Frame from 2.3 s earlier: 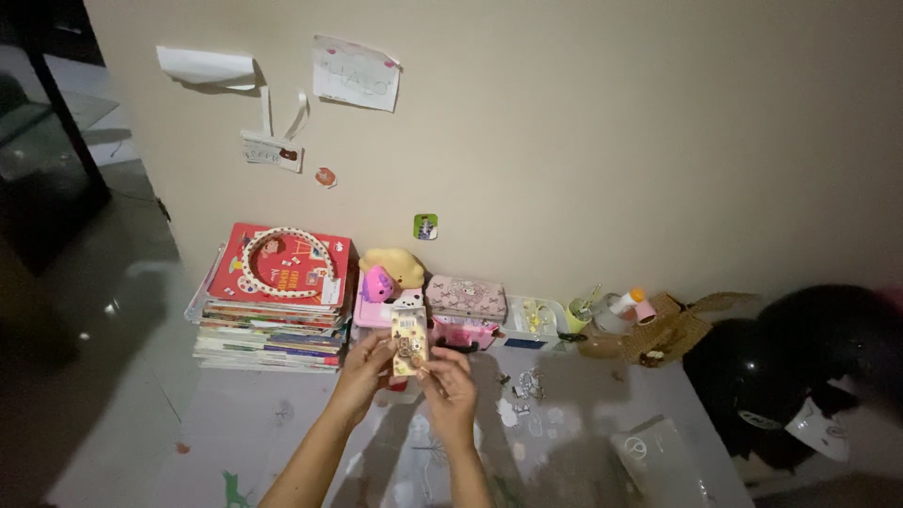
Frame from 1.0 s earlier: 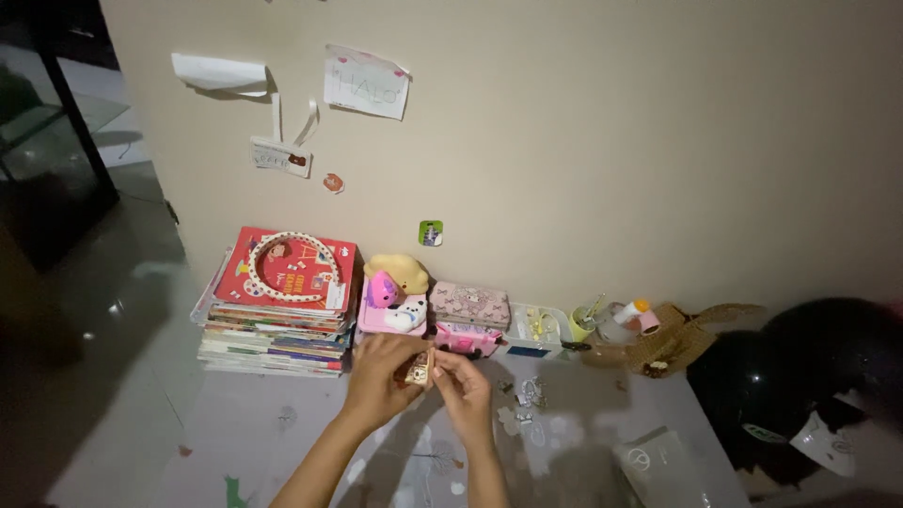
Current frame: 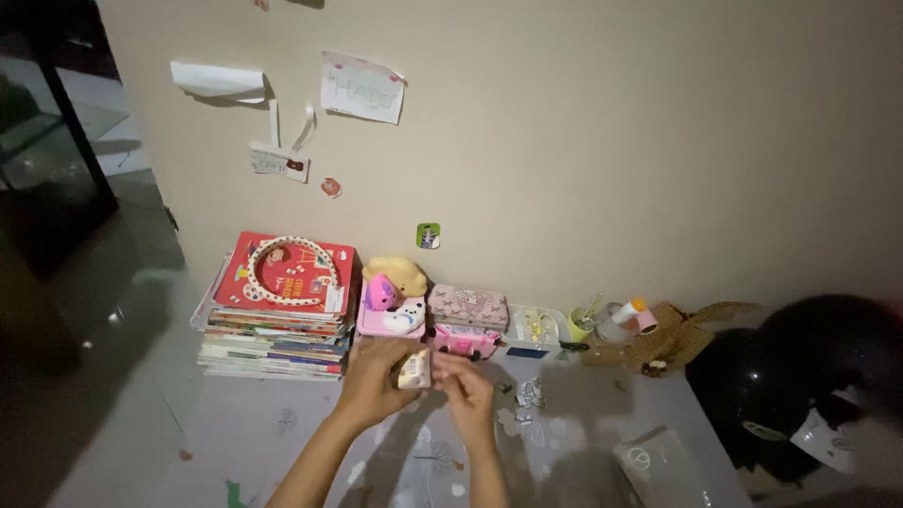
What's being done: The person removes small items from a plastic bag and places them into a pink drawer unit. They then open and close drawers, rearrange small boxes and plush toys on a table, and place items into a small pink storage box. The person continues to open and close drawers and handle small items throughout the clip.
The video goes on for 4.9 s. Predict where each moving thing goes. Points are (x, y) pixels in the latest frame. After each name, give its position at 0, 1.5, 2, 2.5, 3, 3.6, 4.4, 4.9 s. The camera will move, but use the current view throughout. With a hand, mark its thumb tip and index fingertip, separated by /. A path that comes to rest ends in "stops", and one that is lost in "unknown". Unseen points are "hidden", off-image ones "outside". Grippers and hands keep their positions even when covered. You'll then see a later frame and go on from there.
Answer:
left hand: (421, 390)/(422, 352) (410, 390)/(426, 354) (418, 397)/(421, 347) (422, 399)/(427, 351) (426, 397)/(422, 359) (418, 398)/(430, 352) (413, 387)/(409, 344) (388, 385)/(362, 343)
right hand: (440, 373)/(436, 359) (430, 378)/(431, 356) (433, 376)/(430, 349) (438, 371)/(430, 353) (431, 377)/(430, 364) (436, 370)/(438, 368) (414, 386)/(417, 363) (430, 361)/(428, 345)

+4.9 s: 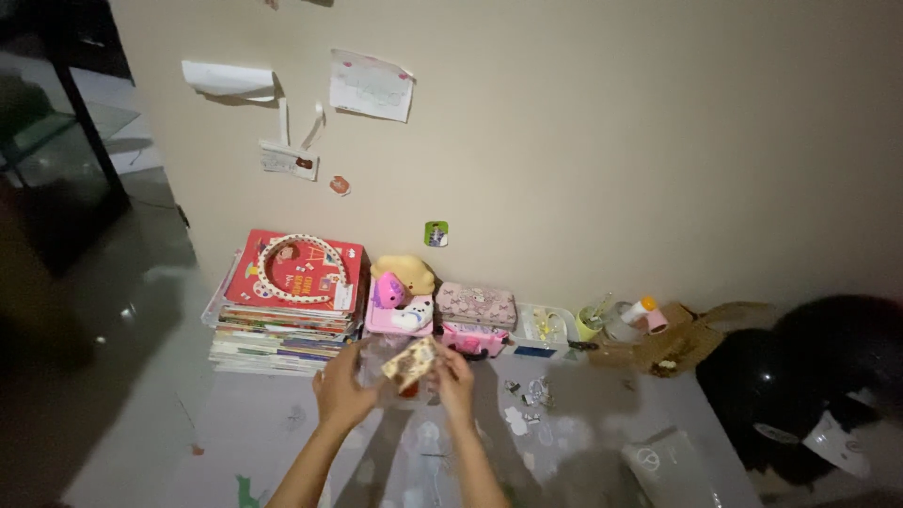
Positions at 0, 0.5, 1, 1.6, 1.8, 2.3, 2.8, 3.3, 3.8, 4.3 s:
small cream patterned box: (409, 364) (377, 368) (373, 367) (362, 370) stops
clear drawer with red item: (395, 381) (389, 375) (386, 375) (386, 371) (387, 365) (392, 362) (368, 386) stops
translucent plastic bag: (670, 470) (670, 470) (670, 470) (670, 470) (670, 470) (670, 470) (670, 470) (670, 470) outside outside
left hand: (396, 383)/(370, 342) (358, 408)/(366, 378) (367, 414)/(375, 386) (374, 411)/(376, 392) (372, 395)/(373, 371) (369, 391)/(355, 378) (383, 398)/(360, 370) (468, 458)/(464, 417) (569, 507)/(565, 464) outside/(590, 473)
right hand: (437, 359)/(435, 344) (401, 355)/(390, 345) (404, 362)/(395, 349) (419, 386)/(421, 387) (416, 382)/(420, 381) (430, 377)/(425, 369) (458, 408)/(455, 402) (548, 486)/(547, 476) outside outside/(616, 506)

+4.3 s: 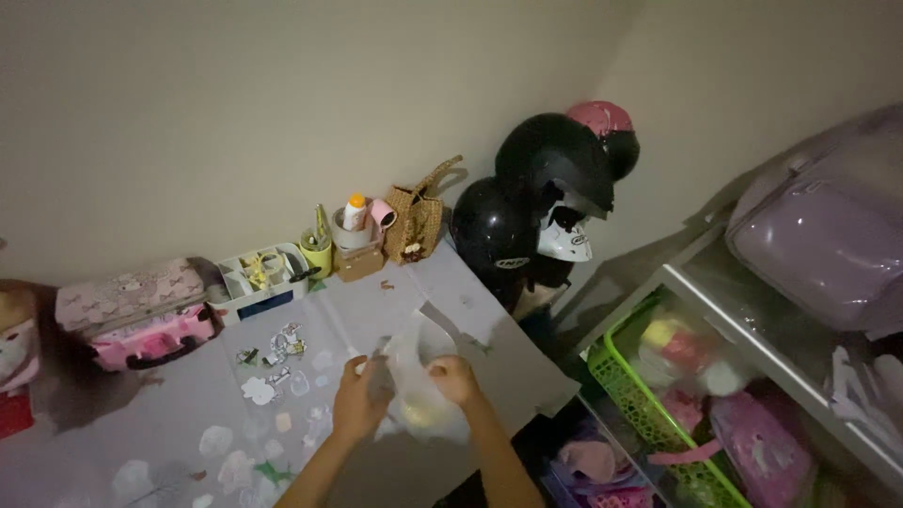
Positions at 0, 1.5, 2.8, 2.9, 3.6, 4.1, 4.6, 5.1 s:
small yellow plush toy: (419, 411) (414, 372) (142, 400) (109, 411) outside outside (19, 412) (6, 418)
white plush dog with black ears: (14, 350) (14, 350) (14, 350) (14, 350) (66, 329) (78, 337) (82, 344) outside
left hand: (388, 395)/(385, 359) (383, 397)/(389, 393) (185, 377)/(196, 368) (157, 386)/(171, 381) (22, 430)/(39, 429) (31, 430)/(38, 423) (121, 404)/(107, 373) (118, 399)/(100, 356)
right hand: (431, 374)/(428, 371) (424, 368)/(423, 359) (221, 387)/(218, 372) (197, 396)/(196, 388) (131, 326)/(169, 318) (158, 336)/(160, 324) (210, 343)/(200, 304) (170, 361)/(154, 325)

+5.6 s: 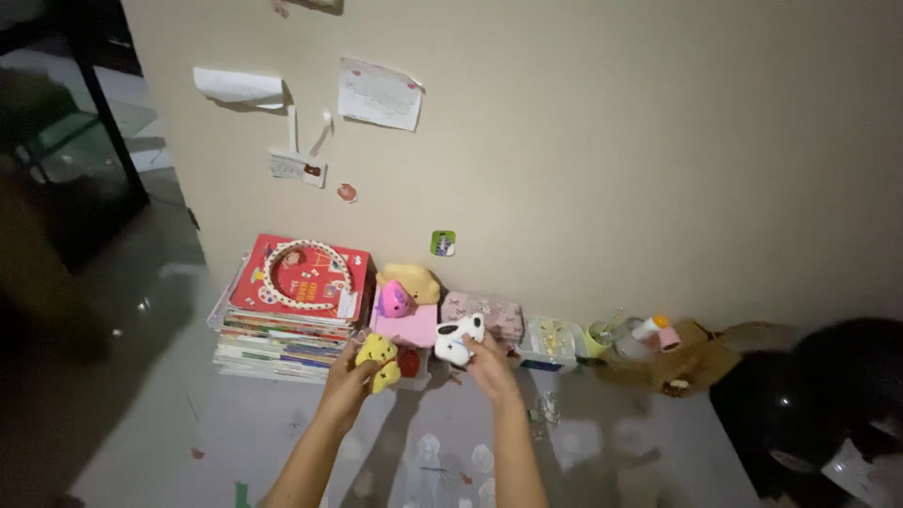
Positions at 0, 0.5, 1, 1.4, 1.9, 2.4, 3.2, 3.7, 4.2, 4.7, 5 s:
small yellow plush toy: (378, 361) (363, 355) (394, 353) (426, 325) (415, 322) (417, 329) (417, 329) (414, 333) (416, 325) (424, 326) (399, 337)
white plush dog with black ears: (459, 340) (415, 320) (410, 294) stops
left hand: (374, 368)/(371, 335) (358, 365)/(353, 335) (386, 365)/(386, 345) (387, 356)/(386, 338) (392, 346)/(390, 328) (389, 337)/(378, 312) (397, 335)/(401, 314) (397, 334)/(396, 316) (388, 338)/(381, 309) (387, 349)/(384, 341) (402, 356)/(393, 335)
right hand: (466, 339)/(466, 323) (423, 336)/(435, 332) (410, 354)/(408, 344) (432, 331)/(436, 329) (422, 329)/(433, 334) (426, 296)/(429, 280) (420, 314)/(424, 293) (415, 357)/(408, 336) (427, 322)/(439, 327) (431, 334)/(435, 329) (413, 349)/(415, 335)

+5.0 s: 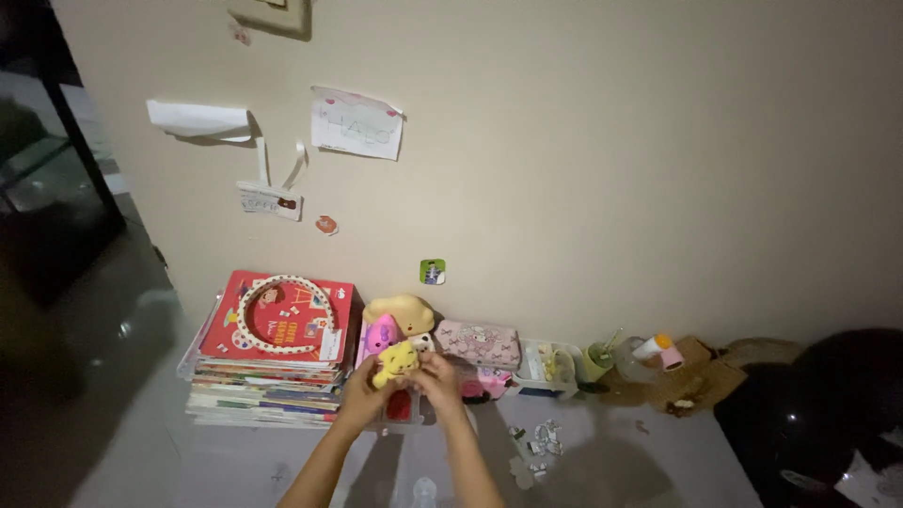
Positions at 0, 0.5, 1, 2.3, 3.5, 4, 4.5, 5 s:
small yellow plush toy: (397, 363) (368, 366) (379, 375) (382, 368) (414, 367) stops
bright pink squishy toy: (381, 334) (381, 334) (381, 334) (381, 334) (381, 334) (383, 347) (381, 355) (376, 353)
left hand: (400, 382)/(389, 360) (372, 384)/(360, 367) (378, 395)/(375, 373) (380, 386)/(372, 368) (384, 391)/(374, 386) (389, 369)/(387, 346) (388, 386)/(374, 346) (373, 396)/(364, 376)
right hand: (411, 374)/(412, 359) (417, 367)/(425, 361) (439, 365)/(449, 347) (427, 354)/(431, 338) (412, 375)/(420, 358) (409, 381)/(430, 355) (411, 381)/(431, 362) (413, 380)/(438, 358)

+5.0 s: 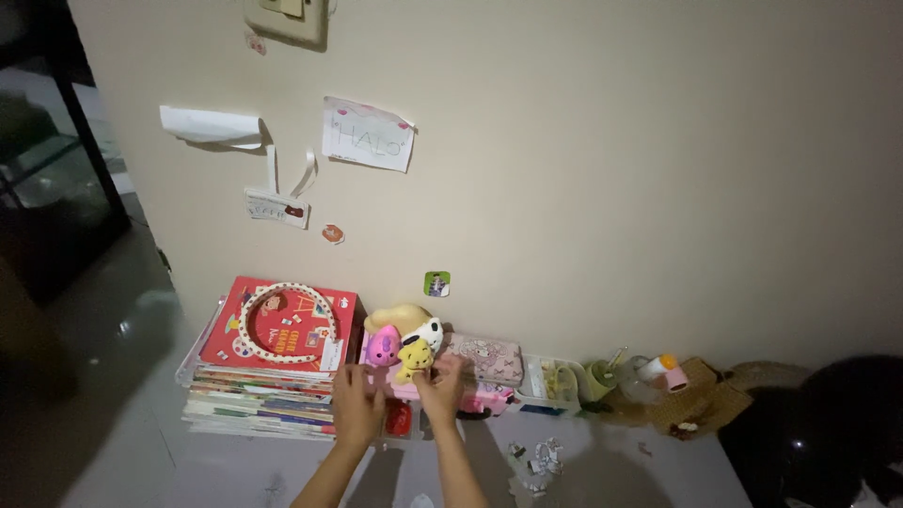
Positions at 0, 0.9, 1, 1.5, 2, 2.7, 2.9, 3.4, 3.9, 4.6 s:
clear drawer with red item: (395, 422) (395, 422) (395, 422) (388, 414) (382, 412) (380, 417) (381, 405) stops
left hand: (378, 391)/(370, 370) (396, 398)/(391, 373) (393, 399)/(394, 373) (355, 406)/(355, 397) (355, 424)/(348, 406) (365, 426)/(369, 402) (360, 427)/(351, 400) (368, 430)/(352, 399) (369, 444)/(350, 408) (356, 449)/(349, 433)
right hand: (417, 376)/(443, 355) (418, 377)/(427, 368) (418, 374)/(430, 363) (420, 390)/(434, 380) (412, 428)/(418, 411) (409, 421)/(412, 413) (403, 427)/(419, 413) (404, 433)/(419, 404) (406, 438)/(420, 413) (408, 451)/(418, 435)

